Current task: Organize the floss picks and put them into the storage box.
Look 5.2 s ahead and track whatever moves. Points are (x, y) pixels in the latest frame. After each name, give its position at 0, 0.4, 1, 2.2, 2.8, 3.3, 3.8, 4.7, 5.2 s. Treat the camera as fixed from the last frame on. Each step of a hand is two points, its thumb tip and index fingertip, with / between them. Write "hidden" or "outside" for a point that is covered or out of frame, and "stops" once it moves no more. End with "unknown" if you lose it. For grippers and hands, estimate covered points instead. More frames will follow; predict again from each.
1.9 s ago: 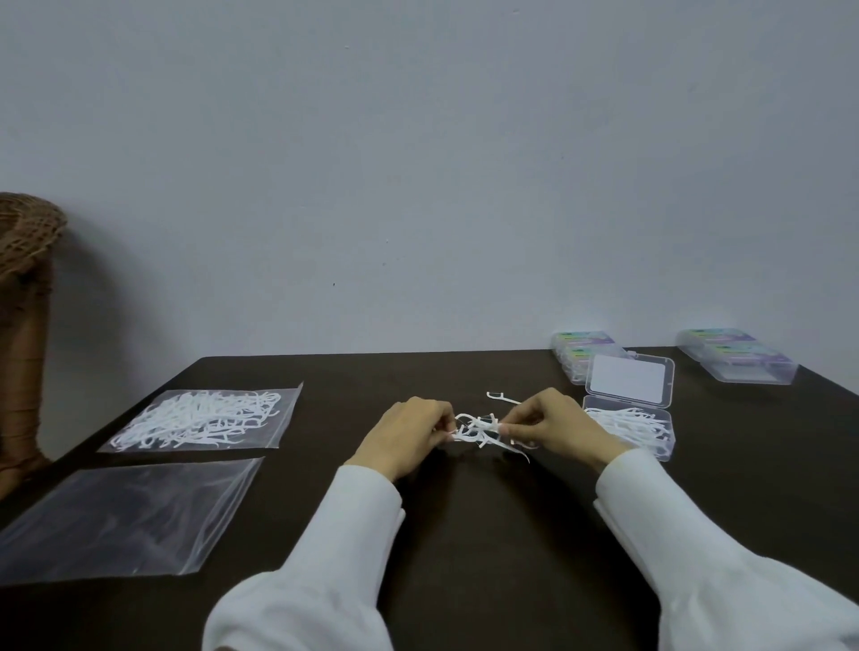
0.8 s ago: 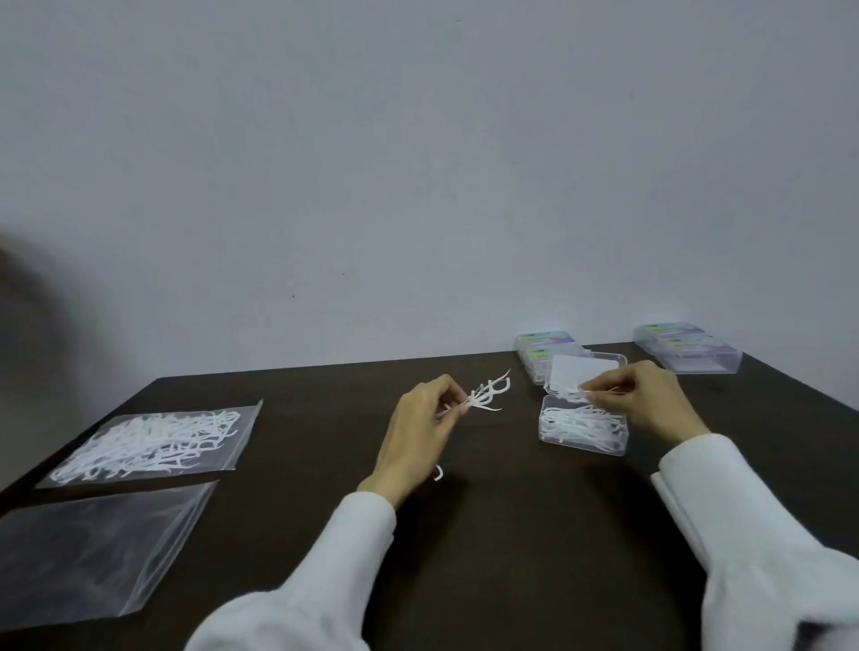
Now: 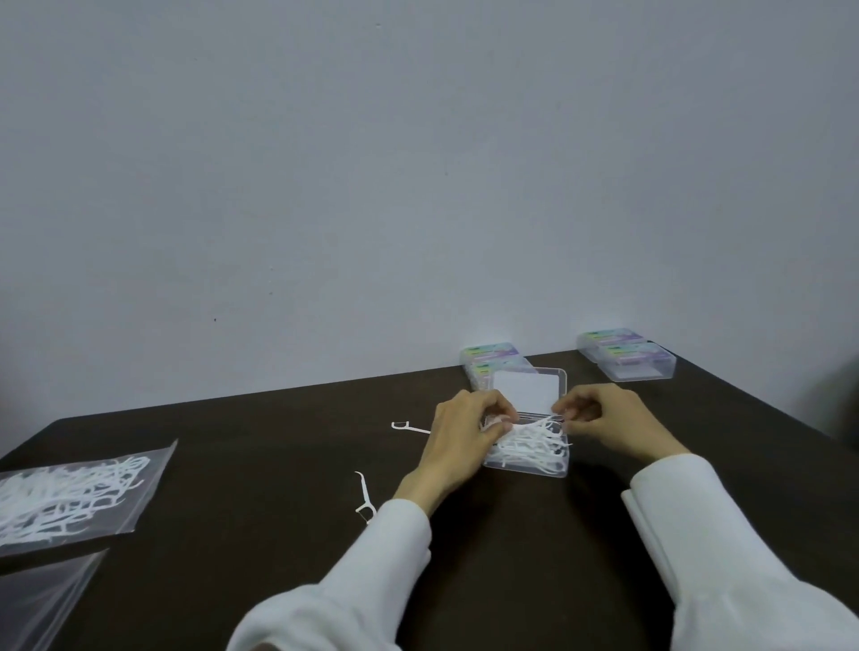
left hand: (510, 421)/(515, 416) (496, 415)/(502, 402) (503, 432)/(505, 416) (495, 431)/(508, 401) (501, 437)/(494, 401) (505, 434)/(506, 425) (499, 427)/(501, 408) (497, 423)/(501, 409) (377, 466)/(421, 456)
right hand: (561, 426)/(551, 414) (550, 426)/(537, 412) (547, 427)/(549, 426) (529, 419)/(524, 416) (528, 426)/(517, 419) (530, 428)/(524, 426) (528, 419)/(519, 412) (523, 415)/(515, 409) (498, 409)/(491, 405)

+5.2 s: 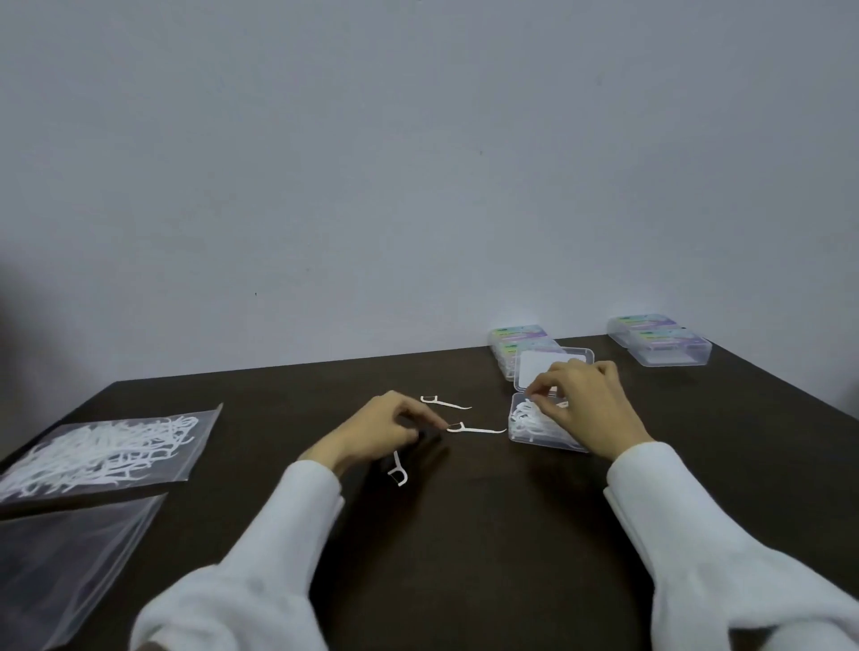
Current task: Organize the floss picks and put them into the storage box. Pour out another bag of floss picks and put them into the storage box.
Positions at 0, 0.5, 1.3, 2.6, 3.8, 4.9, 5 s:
clear zip bag of floss picks: (110, 452) (110, 452) (110, 452) (110, 452) (110, 452) (190, 448) (206, 439)
clear storage box with open lid: (550, 408) (550, 408) (550, 408) (577, 392) (602, 394) stops
white floss pick: (397, 468) (400, 445) (459, 400) hidden hidden hidden hidden
white floss pick: (476, 430) (456, 436) hidden hidden hidden hidden hidden
left hand: (407, 434)/(450, 427) (403, 434)/(403, 435) (448, 401)/(452, 390) (528, 381)/(538, 375) (255, 403)/(273, 391) (116, 452)/(87, 457) (130, 448)/(117, 448)
right hand: (526, 386)/(519, 382) (462, 419)/(467, 408) (553, 382)/(550, 379) (615, 379)/(598, 369) (325, 410)/(309, 408) (224, 430)/(223, 430) (235, 425)/(242, 415)

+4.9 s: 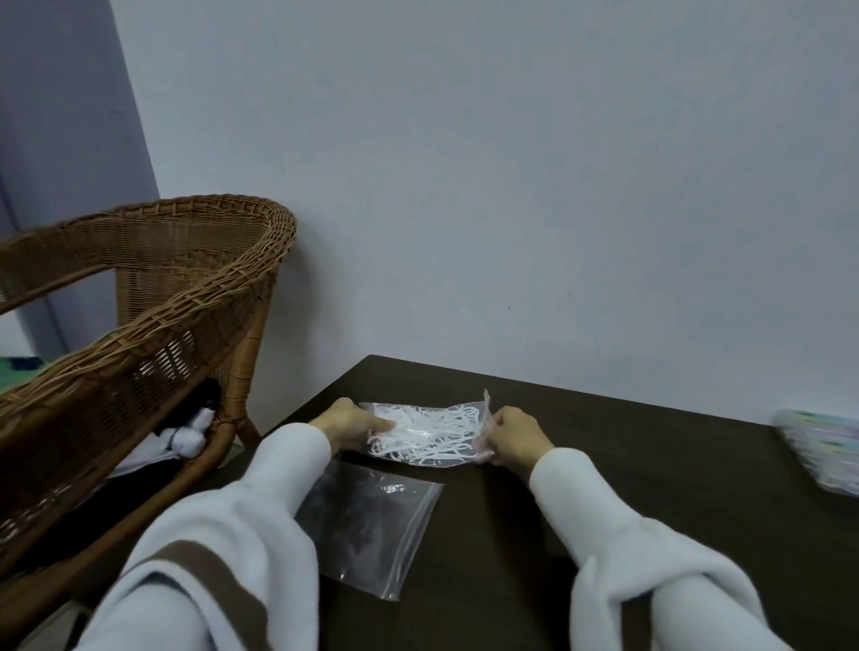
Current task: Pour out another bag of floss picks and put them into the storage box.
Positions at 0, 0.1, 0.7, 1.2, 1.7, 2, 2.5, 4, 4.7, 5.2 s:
clear zip bag of floss picks: (427, 434) (442, 430) (603, 436) (634, 453) (634, 453) (607, 436) (612, 440) (638, 464) (659, 478) (707, 499)
left hand: (396, 426)/(367, 419) (408, 427)/(393, 421) (613, 454)/(597, 427) (649, 462)/(633, 441) (631, 451)/(577, 361) (705, 470)/(714, 397) (777, 475)/(768, 480) (686, 464)/(684, 490) (695, 501)/(716, 439) (761, 583)/(723, 428)
right hand: (479, 436)/(480, 436) (493, 435)/(501, 428) (673, 435)/(656, 433) (714, 472)/(696, 457) (731, 454)/(711, 444) (759, 437)/(706, 419) (760, 464)/(723, 440) (776, 503)/(787, 522) (772, 488)/(739, 479) outside/(790, 475)

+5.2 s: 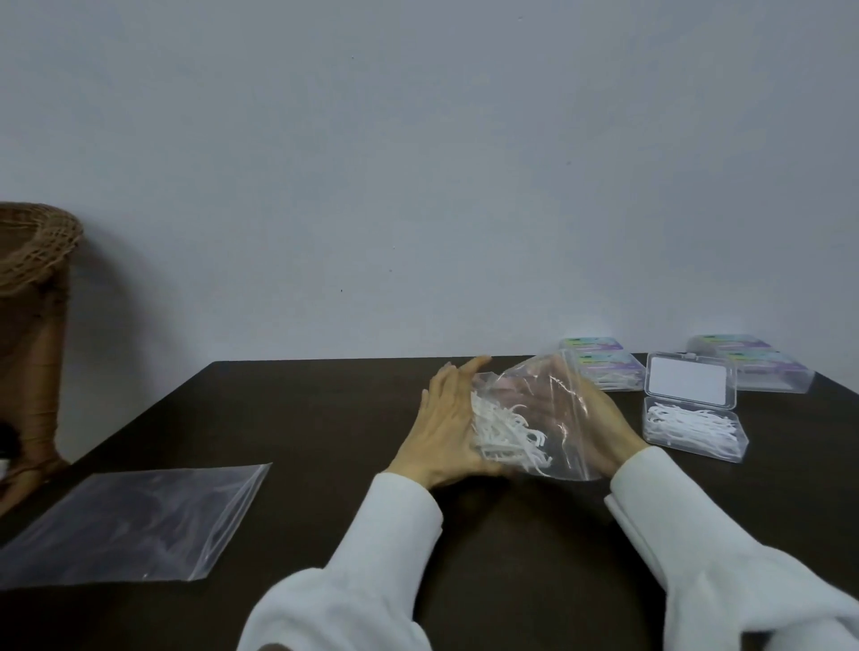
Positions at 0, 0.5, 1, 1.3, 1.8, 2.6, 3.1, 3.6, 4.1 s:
clear zip bag of floss picks: (517, 421) (494, 402) (503, 414) (505, 414) (499, 413) (451, 395) (427, 382) (447, 382) (426, 375)
bunch of white floss picks: hidden hidden hidden hidden (530, 407) (541, 400) (540, 427) (522, 426) (522, 426)
left hand: (518, 466)/(487, 356) (486, 410)/(455, 365) (497, 450)/(459, 375) (493, 433)/(466, 371) (471, 421)/(462, 354) (425, 404)/(400, 355) (410, 392)/(373, 350) (430, 393)/(393, 346) (410, 390)/(369, 353)
right hand: (546, 354)/(517, 378) (539, 386)/(556, 382) (539, 379)/(528, 372) (527, 403)/(514, 403) (516, 419)/(519, 406) (541, 413)/(539, 415) (556, 437)/(549, 425) (524, 413)/(523, 421) (533, 425)/(530, 415)

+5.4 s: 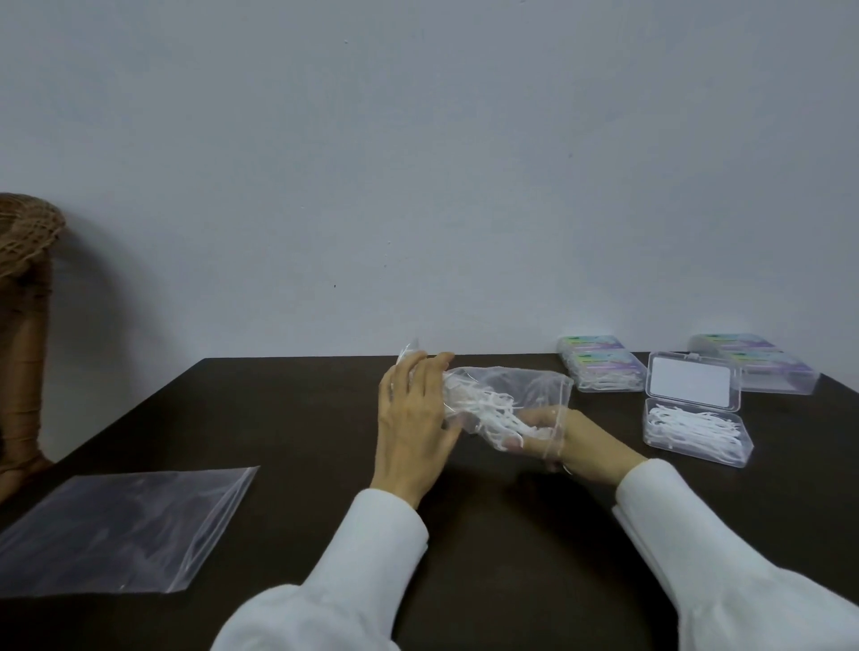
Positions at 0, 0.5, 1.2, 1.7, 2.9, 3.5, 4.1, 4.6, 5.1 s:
clear zip bag of floss picks: (494, 404) (424, 380) (414, 369) (436, 377) (499, 405) (455, 387) (419, 371) (409, 362) (429, 365)
bunch of white floss picks: (517, 425) (548, 408) (540, 437) (540, 437) (540, 437) (540, 437) (540, 437) hidden hidden
bunch of white floss picks: hidden hidden hidden hidden (516, 421) (525, 395) (536, 377) (536, 422) (525, 429)
left hand: (465, 416)/(446, 359) (403, 397)/(375, 349) (402, 387)/(357, 351) (425, 394)/(383, 352) (435, 421)/(447, 350) (418, 405)/(400, 355) (396, 393)/(364, 357) (380, 397)/(348, 361) (399, 394)/(368, 358)
right hand: (497, 438)/(498, 442) (537, 422)/(542, 430) (561, 438)/(525, 406) (529, 397)/(520, 398) (493, 437)/(498, 420) (522, 400)/(528, 414) (542, 385)/(550, 405) (542, 427)/(560, 437) (564, 434)/(543, 400)

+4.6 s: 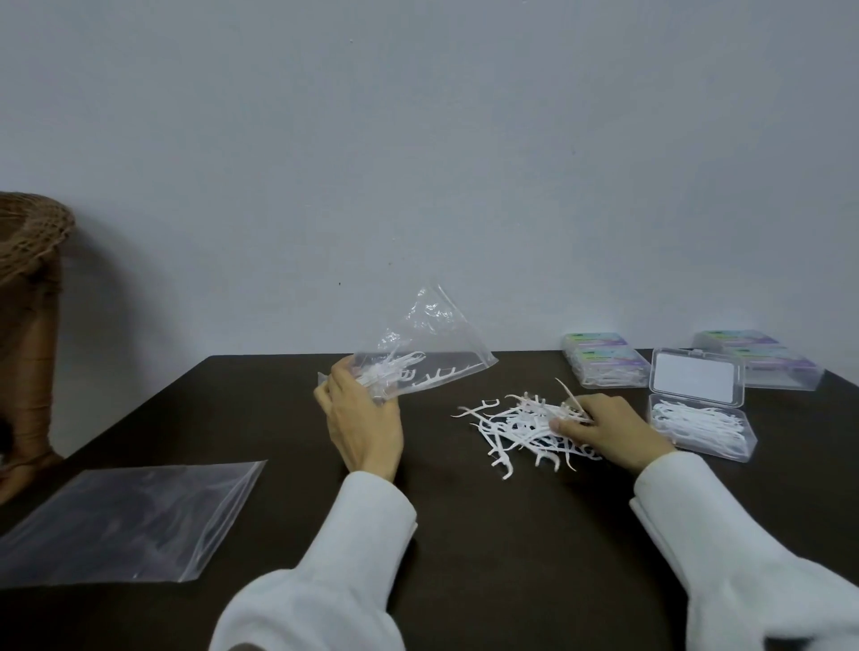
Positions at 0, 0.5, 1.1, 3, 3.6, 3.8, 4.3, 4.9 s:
clear zip bag of floss picks: (413, 358) (434, 361) (488, 389) (495, 403) (493, 400) (493, 392) (491, 392) (498, 405)
left hand: (385, 393)/(354, 357) (404, 389)/(374, 354) (472, 388)/(441, 354) (440, 412)/(456, 350) (425, 407)/(439, 347) (425, 406)/(438, 345) (428, 407)/(440, 348) (435, 410)/(451, 350)
right hand: (545, 422)/(564, 432) (568, 429)/(547, 395) (519, 419)/(506, 381) (512, 414)/(508, 427) (508, 439)/(512, 407) (515, 412)/(520, 403) (532, 398)/(535, 393) (506, 441)/(511, 427)

